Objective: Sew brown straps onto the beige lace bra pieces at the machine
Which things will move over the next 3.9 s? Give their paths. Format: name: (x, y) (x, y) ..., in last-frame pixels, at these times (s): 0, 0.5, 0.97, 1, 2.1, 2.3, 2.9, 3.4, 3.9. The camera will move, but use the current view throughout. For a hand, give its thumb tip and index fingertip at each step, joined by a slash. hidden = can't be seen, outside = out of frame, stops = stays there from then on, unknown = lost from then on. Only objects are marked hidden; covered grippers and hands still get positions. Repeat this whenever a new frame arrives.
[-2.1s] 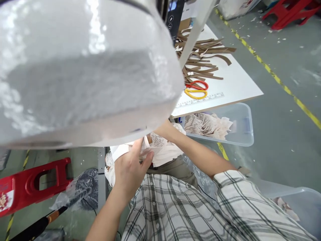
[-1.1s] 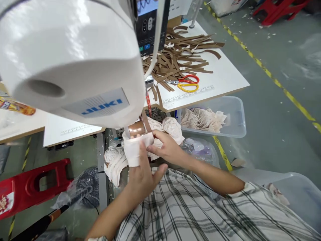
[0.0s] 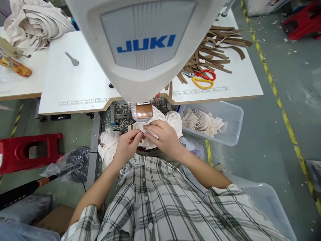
red and yellow scissors: (201, 78) (201, 78) (201, 78) (201, 78) (207, 123) (170, 144) (165, 146) (168, 147) (157, 147)
beige lace bra with brown straps: (151, 126) (150, 128) (150, 128) (151, 128) (149, 132) (149, 132) (148, 133) (147, 133) (145, 131)
left hand: (143, 133)/(145, 140) (144, 136)/(146, 143) (145, 135)/(147, 142) (145, 134)/(147, 142) (134, 129)/(134, 137) (138, 129)/(139, 137) (138, 134)/(139, 141) (138, 136)/(141, 139) (136, 132)/(136, 139)
right hand: (146, 134)/(144, 128) (148, 136)/(147, 134) (149, 134)/(149, 133) (149, 135)/(148, 134) (199, 123)/(201, 112) (172, 152)/(169, 141) (164, 152)/(161, 142) (167, 149)/(164, 142) (158, 153)/(155, 141)

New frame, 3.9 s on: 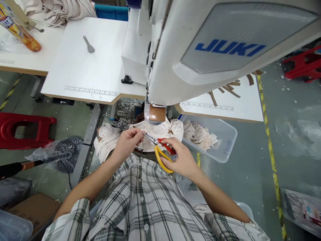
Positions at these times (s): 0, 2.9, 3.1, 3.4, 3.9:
red and yellow scissors: (162, 151) (226, 98) stops
beige lace bra with brown straps: (154, 133) (158, 125) stops
left hand: (145, 131)/(143, 139) (152, 131)/(152, 111) stops

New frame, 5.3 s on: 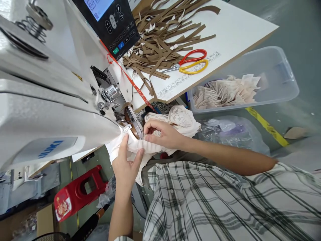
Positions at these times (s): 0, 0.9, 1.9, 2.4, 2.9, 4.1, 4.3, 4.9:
beige lace bra with brown straps: (148, 137) (157, 145) (151, 149) (218, 165) (166, 140) (155, 138) stops
beige lace bra with brown straps: hidden hidden hidden hidden hidden outside (226, 198) (180, 143)
left hand: (140, 149)/(125, 135) (154, 173)/(149, 154) (152, 173)/(145, 171) (140, 161)/(141, 154) (143, 155)/(142, 147) (196, 182)/(202, 187) (190, 169)/(193, 178) (145, 160)/(148, 162)
right hand: (143, 138)/(146, 135) (158, 165)/(169, 166) (153, 166)/(155, 163) unknown

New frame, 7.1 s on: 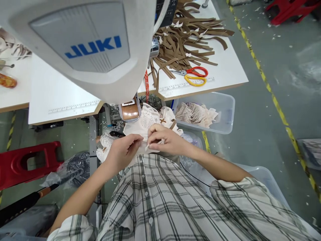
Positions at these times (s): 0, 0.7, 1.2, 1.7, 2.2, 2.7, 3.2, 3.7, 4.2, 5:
beige lace bra with brown straps: (149, 127) (150, 126) (148, 123) (147, 130) (148, 127) (150, 124) (149, 129) (144, 130) (137, 130) (150, 124)
left hand: (139, 141)/(142, 139) (138, 142)/(138, 145) (138, 138)/(139, 139) (139, 136)/(142, 135) (142, 136)/(145, 136) (142, 135)/(143, 135) (138, 127)/(138, 132) (119, 123)/(129, 116) (117, 122)/(129, 117) (127, 118)/(129, 113)
right hand: (150, 144)/(149, 144) (144, 146)/(142, 151) (144, 142)/(139, 145) (147, 126)/(146, 130) (148, 134)/(147, 138) (147, 135)/(145, 138) (143, 124)/(144, 128) (133, 112)/(141, 114) (136, 115)/(130, 111) unknown

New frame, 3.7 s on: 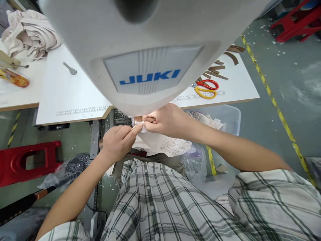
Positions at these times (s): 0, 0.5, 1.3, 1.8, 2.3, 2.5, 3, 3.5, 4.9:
beige lace bra with brown straps: (158, 142) (150, 141) (164, 136) (164, 135) (162, 136) (158, 136) (160, 148) (149, 148) (165, 145)
left hand: (131, 133)/(143, 127) (130, 131)/(142, 126) (140, 128)/(143, 122) (141, 128)/(142, 121) (139, 129)/(140, 122) (136, 129)/(136, 122) (140, 149)/(144, 151) (118, 143)/(118, 143) (140, 142)/(138, 148)
right hand: (148, 122)/(158, 126) (151, 126)/(144, 121) unknown

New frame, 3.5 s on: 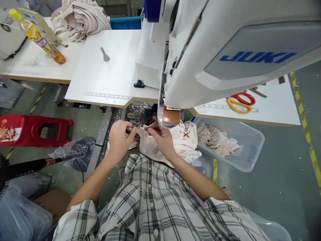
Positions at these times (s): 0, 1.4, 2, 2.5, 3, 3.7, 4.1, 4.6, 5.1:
red and yellow scissors: (239, 102) (245, 93) (189, 156) (184, 154) (175, 151) (244, 84) (249, 94) stops
beige lace bra with brown straps: (168, 143) (184, 144) (179, 139) (176, 141) (180, 137) (187, 142) (194, 143) (186, 135) (187, 131)
left hand: (139, 130)/(137, 130) (160, 134)/(155, 140) (161, 131)/(162, 136) (159, 130)/(157, 138) (161, 129)/(158, 137) (153, 125)/(155, 125) (179, 140)/(173, 144) (172, 126)/(172, 120) (169, 120)/(169, 113)
right hand: (148, 129)/(147, 129) (249, 95)/(247, 91) (186, 163)/(186, 150) (180, 157)/(180, 144) (173, 154)/(171, 141) (237, 96)/(238, 88) (184, 159)/(172, 141) (186, 107)/(188, 109) (180, 98)/(182, 99)

